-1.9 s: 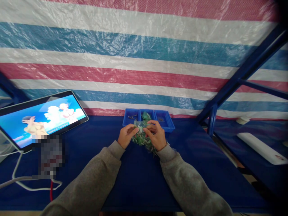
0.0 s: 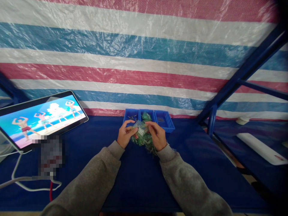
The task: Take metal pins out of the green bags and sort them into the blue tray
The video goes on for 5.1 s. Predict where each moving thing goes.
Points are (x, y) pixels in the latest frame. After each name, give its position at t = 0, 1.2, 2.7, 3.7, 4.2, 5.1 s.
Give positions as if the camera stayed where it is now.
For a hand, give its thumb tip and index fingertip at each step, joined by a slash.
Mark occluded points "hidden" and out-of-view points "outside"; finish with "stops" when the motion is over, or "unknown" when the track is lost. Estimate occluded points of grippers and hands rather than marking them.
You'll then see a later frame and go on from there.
small green plastic bag: (141, 129) (142, 130) (140, 131) (140, 139) stops
left hand: (138, 129)/(136, 124) (139, 131)/(137, 125) (135, 127)/(136, 130) (130, 123)/(131, 127) stops
right hand: (149, 128)/(145, 124) (147, 128)/(147, 123) (144, 131)/(143, 129) (156, 121)/(158, 117) (149, 134)/(149, 133) (148, 133)/(148, 134)

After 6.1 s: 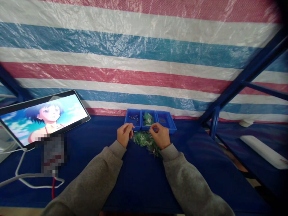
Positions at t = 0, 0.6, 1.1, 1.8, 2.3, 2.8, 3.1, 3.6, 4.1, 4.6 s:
thin metal pin: (151, 127) (144, 127) (143, 129) (142, 129) (143, 130) (143, 130) (143, 129) (143, 127) (151, 126) (150, 127)
left hand: (133, 124)/(134, 129) (141, 132)/(142, 128) (139, 131)/(140, 130) (139, 130)/(140, 130) (140, 131)/(140, 130) (140, 131)/(140, 130) (141, 131)/(140, 129) (141, 128)/(140, 128) (145, 133)/(146, 133) (142, 131)/(145, 129)
right hand: (150, 129)/(151, 130) (150, 126)/(151, 127) (148, 128)/(148, 129) (146, 128)/(146, 133) (146, 128)/(145, 134) (145, 129)/(145, 134) (145, 129)/(146, 135) (147, 128)/(146, 133) (156, 123)/(151, 129) (154, 125)/(149, 130)

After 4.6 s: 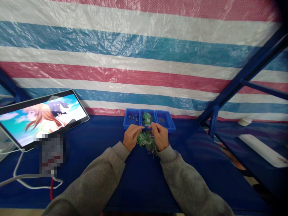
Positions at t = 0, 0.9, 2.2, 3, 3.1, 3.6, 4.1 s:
thin metal pin: (149, 127) (149, 128) (141, 130) stops
left hand: (141, 131)/(145, 128) (140, 131)/(143, 128) (140, 131)/(140, 132) (140, 131)/(140, 134) (141, 132)/(141, 132) (140, 131)/(140, 132) (139, 132)/(139, 134)
right hand: (153, 124)/(149, 130) (153, 124)/(149, 130) (145, 130)/(144, 131) (147, 130)/(146, 133) stops

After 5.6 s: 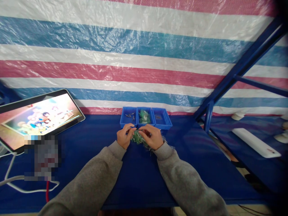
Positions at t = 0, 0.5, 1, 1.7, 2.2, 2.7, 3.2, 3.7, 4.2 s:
thin metal pin: (137, 129) (139, 128) (138, 127) (139, 127) (137, 130) (135, 121) (130, 116) stops
left hand: (135, 129)/(134, 127) (137, 130)/(137, 128) (134, 129)/(135, 127) (135, 130)/(137, 128) (135, 129)/(136, 126) (132, 124)/(133, 122) (128, 118)/(130, 110) (139, 134)/(134, 133) (136, 129)/(136, 130)
right hand: (140, 132)/(139, 131) (143, 128)/(142, 130) (142, 128)/(140, 129) (145, 126)/(143, 127) (141, 130)/(139, 130) (145, 126)/(142, 129) stops

